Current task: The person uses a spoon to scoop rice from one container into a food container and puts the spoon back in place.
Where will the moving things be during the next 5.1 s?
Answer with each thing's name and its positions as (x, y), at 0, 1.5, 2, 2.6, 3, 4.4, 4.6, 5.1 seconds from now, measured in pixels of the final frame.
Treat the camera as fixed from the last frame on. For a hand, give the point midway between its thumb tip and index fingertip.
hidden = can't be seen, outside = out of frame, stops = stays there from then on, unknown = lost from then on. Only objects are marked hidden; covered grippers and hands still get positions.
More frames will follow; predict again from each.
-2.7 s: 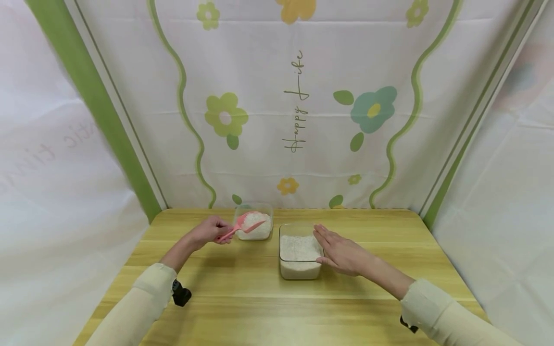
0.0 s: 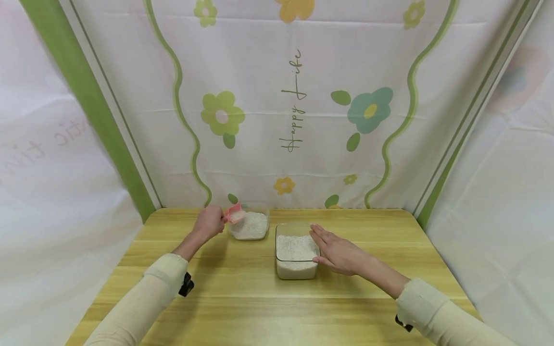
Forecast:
pink plastic scoop: (233, 214) (241, 211) (264, 221) (284, 229) (291, 243) (288, 241) (287, 242) (283, 245)
left hand: (224, 226) (226, 222) (249, 230) (272, 234) (289, 239) (283, 235) (280, 236) (274, 243)

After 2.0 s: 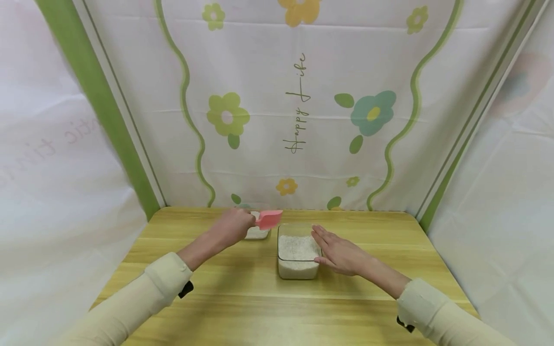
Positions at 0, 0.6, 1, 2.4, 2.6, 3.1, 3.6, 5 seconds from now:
pink plastic scoop: (267, 220) (287, 228) (294, 243) (290, 241) (290, 241) (285, 245) stops
left hand: (252, 229) (275, 233) (291, 239) (286, 235) (283, 235) (277, 243) (273, 248) (271, 252)

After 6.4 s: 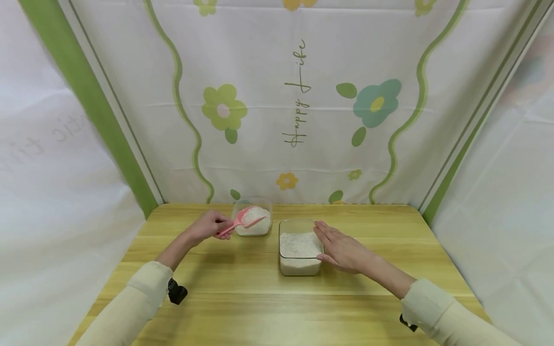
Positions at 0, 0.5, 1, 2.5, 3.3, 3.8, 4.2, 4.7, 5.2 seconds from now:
pink plastic scoop: (242, 218) (228, 216) (224, 217) (224, 217) (228, 217) (231, 217) (235, 209) (258, 215) (281, 224)
left hand: (231, 231) (217, 228) (214, 228) (209, 229) (214, 227) (218, 225) (216, 216) (242, 221) (264, 230)

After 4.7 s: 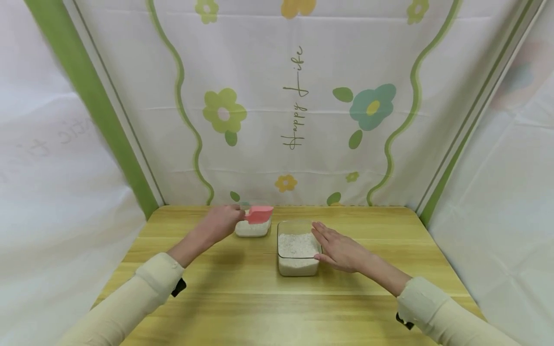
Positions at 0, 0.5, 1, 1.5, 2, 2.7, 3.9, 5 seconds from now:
pink plastic scoop: (257, 215) (279, 224) (289, 237) (294, 243) (294, 245) (289, 243) (293, 248) (287, 245)
left hand: (241, 221) (263, 229) (276, 234) (291, 238) (291, 241) (279, 241) (288, 248) (275, 251)

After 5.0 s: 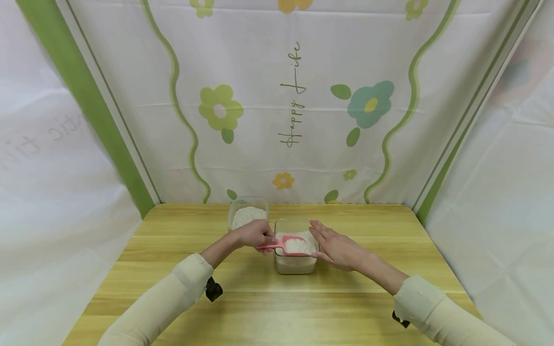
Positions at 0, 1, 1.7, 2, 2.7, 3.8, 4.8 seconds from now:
pink plastic scoop: (285, 244) (272, 227) (241, 210) (236, 208) (233, 209) (239, 208) (247, 216)
left hand: (272, 250) (257, 237) (229, 221) (223, 219) (224, 217) (231, 218) (234, 222)

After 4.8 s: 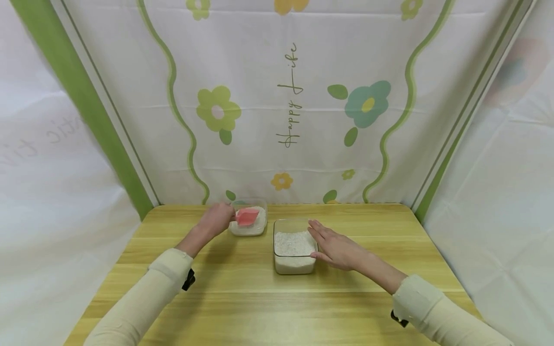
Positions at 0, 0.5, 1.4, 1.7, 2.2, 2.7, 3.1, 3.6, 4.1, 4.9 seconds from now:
pink plastic scoop: (246, 216) (245, 212) (281, 227) (285, 234) (295, 244) (293, 241) (289, 243) stops
left hand: (233, 222) (232, 219) (265, 228) (277, 228) (297, 236) (290, 238) (280, 240) (279, 244) (280, 247) (271, 250)

